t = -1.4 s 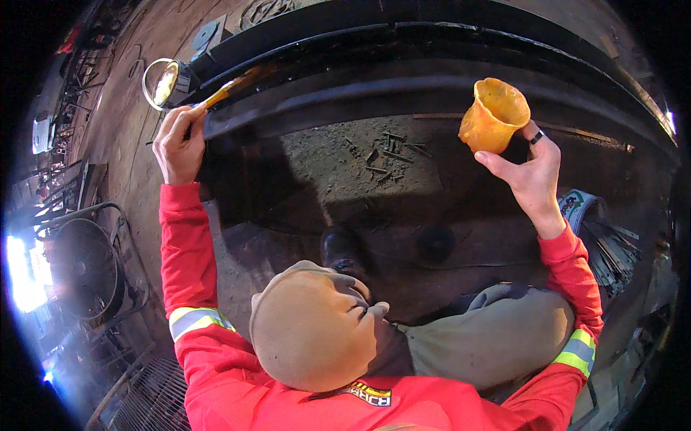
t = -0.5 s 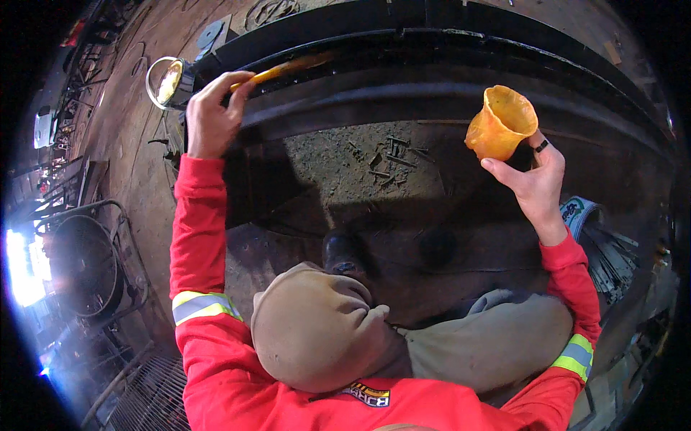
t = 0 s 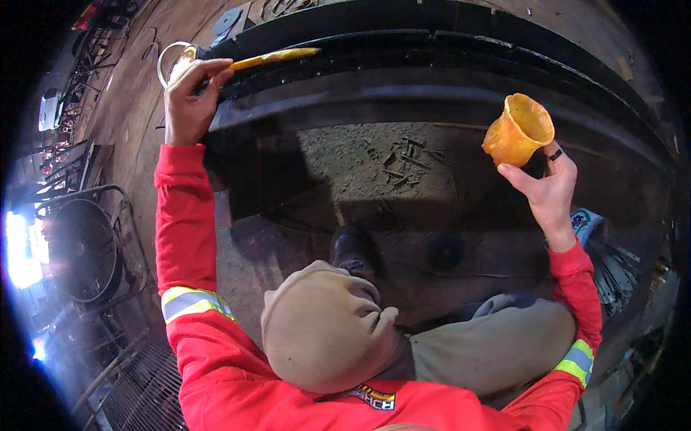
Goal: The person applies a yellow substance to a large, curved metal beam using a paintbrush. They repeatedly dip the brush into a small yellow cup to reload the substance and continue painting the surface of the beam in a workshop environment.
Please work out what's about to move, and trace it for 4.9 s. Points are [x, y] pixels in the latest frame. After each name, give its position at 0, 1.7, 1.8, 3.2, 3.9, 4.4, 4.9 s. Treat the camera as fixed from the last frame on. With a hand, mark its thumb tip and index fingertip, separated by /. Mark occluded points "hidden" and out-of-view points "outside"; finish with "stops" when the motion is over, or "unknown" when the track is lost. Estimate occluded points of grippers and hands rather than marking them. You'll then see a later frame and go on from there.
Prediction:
yellow-handled paintbrush: [259, 59] [291, 58] [291, 55] [353, 68] [415, 66] [413, 56] [247, 71]
left hand: [224, 75]/[225, 65] [254, 79]/[251, 67] [255, 79]/[251, 67] [325, 99]/[317, 88] [382, 90]/[380, 80] [386, 79]/[377, 68] [219, 88]/[216, 83]

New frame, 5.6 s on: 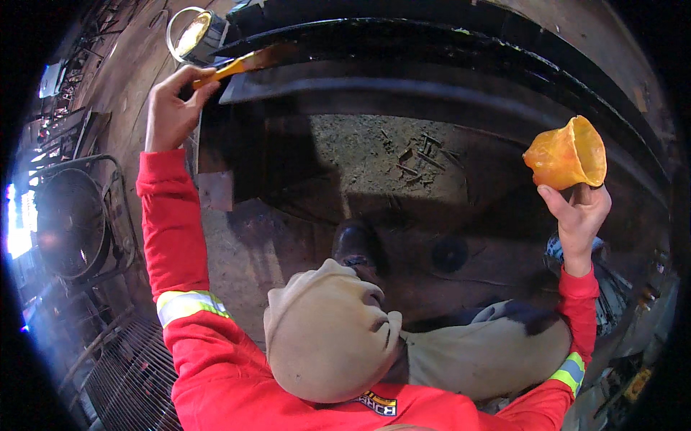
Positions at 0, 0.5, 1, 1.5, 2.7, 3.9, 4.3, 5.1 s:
yellow-handled paintbrush: [240, 66] [224, 58] [506, 160] [464, 134] [476, 48] [245, 53] [239, 55] [234, 38]
small yellow plastic cup: [567, 154] [508, 156] [497, 160] [508, 155] [517, 143] [554, 145] [555, 146] [559, 150]
left hand: [214, 82]/[212, 74] [164, 83]/[158, 65] [475, 158]/[495, 139] [427, 134]/[414, 123] [415, 55]/[401, 31] [221, 65]/[220, 63] [208, 71]/[204, 62] [205, 56]/[202, 44]
right hand: [544, 186]/[562, 152] [504, 192]/[530, 152] [495, 197]/[519, 156] [501, 190]/[528, 153] [506, 186]/[532, 150] [534, 177]/[554, 147] [536, 180]/[555, 148] [537, 183]/[558, 152]

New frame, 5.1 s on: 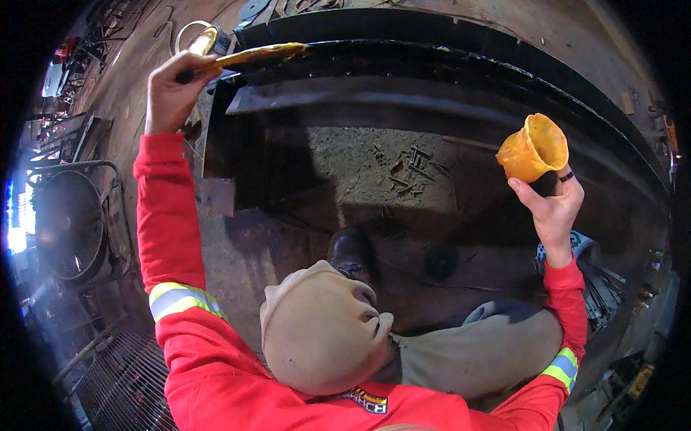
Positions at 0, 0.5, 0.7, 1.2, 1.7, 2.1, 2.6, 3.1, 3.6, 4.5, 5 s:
yellow-handled paintbrush: [243, 56] [252, 73] [244, 86] [326, 70] [253, 92] [245, 69] [215, 75] [201, 77] [196, 77] [232, 71] [224, 69]
small yellow plastic cup: [533, 149] [531, 149] [533, 151] [531, 151] [531, 150] [531, 150] [529, 149] [524, 147] [517, 143] stops
left hand: [216, 70]/[214, 59] [242, 99]/[236, 103] [241, 112]/[234, 119] [317, 100]/[304, 100] [233, 118]/[225, 119] [231, 78]/[223, 76] [188, 98]/[181, 96] [178, 93]/[173, 88] [174, 93]/[170, 86] [212, 81]/[208, 73] [199, 89]/[192, 84]
right hand: [515, 181]/[533, 151] [514, 182]/[530, 150] [514, 183]/[531, 151] [513, 183]/[528, 151] [513, 182]/[530, 152] [512, 182]/[530, 150] [511, 181]/[527, 149] [507, 179]/[523, 145] [502, 177]/[517, 141] stops

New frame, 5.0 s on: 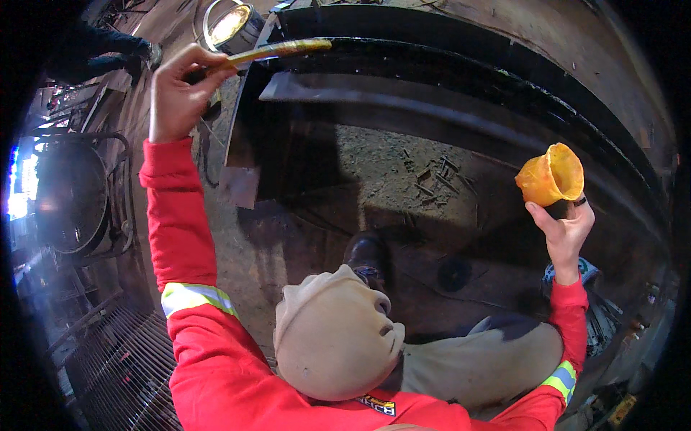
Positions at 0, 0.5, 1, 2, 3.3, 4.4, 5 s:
yellow-handled paintbrush: [262, 52] [321, 44] [299, 56] [255, 87] [238, 93] [283, 44] [258, 59]
left hand: [231, 70]/[225, 63] [298, 54]/[293, 42] [270, 81]/[263, 74] [251, 124]/[242, 123] [221, 118]/[216, 117] [257, 50]/[251, 40] [233, 73]/[223, 69]

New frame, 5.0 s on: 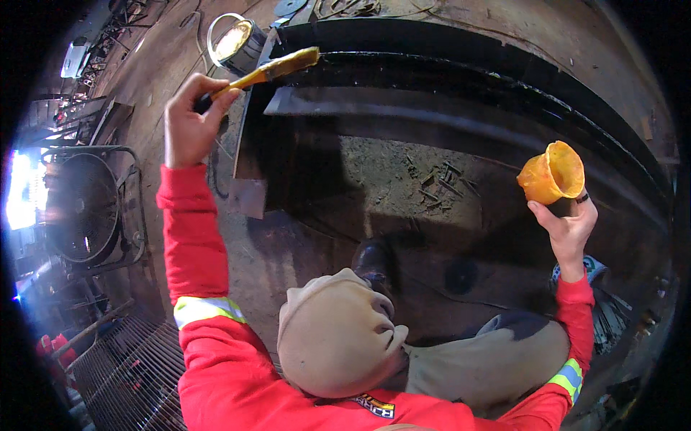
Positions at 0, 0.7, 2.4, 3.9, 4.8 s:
yellow-handled paintbrush: [261, 74] [347, 93] hidden outside [500, 76]
small yellow plastic cup: [552, 173] [591, 250] hidden hidden hidden
left hand: [237, 88]/[228, 84] [331, 118]/[314, 128] unknown
right hand: [534, 204]/[551, 172] [566, 287]/[597, 225] unknown

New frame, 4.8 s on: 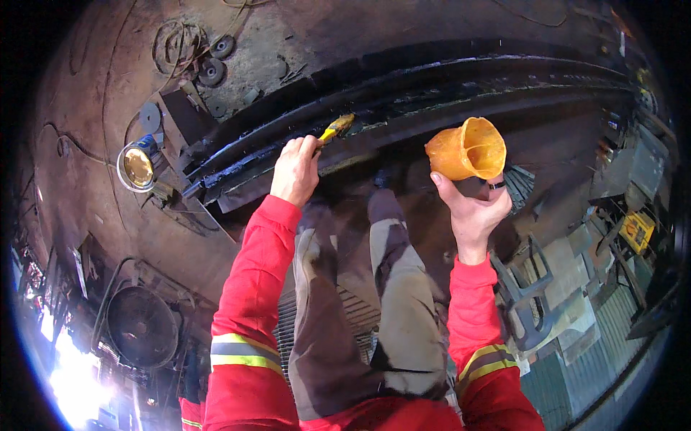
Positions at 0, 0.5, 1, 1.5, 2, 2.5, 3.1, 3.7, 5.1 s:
yellow-handled paintbrush: [327, 135] [322, 129] [295, 148] [274, 165] [281, 159] [306, 149] [305, 138] [280, 161] [302, 144]
small yellow plastic cup: [466, 150] [471, 159] [467, 161] [447, 168] [443, 173] [443, 171] [452, 173] [448, 176] [456, 173]
left hand: [316, 155]/[317, 147] [312, 140]/[301, 136] [282, 165]/[275, 159] [264, 188]/[266, 180] [276, 179]/[273, 167] [298, 166]/[294, 159] [301, 151]/[296, 142] [276, 178]/[271, 171] [300, 158]/[291, 155]
right hand: [436, 175]/[466, 154] [440, 186]/[471, 165] [436, 188]/[464, 167] [420, 194]/[446, 170] [418, 198]/[443, 174] [418, 196]/[443, 174] [427, 198]/[451, 177] [424, 199]/[449, 178] [433, 204]/[458, 178]

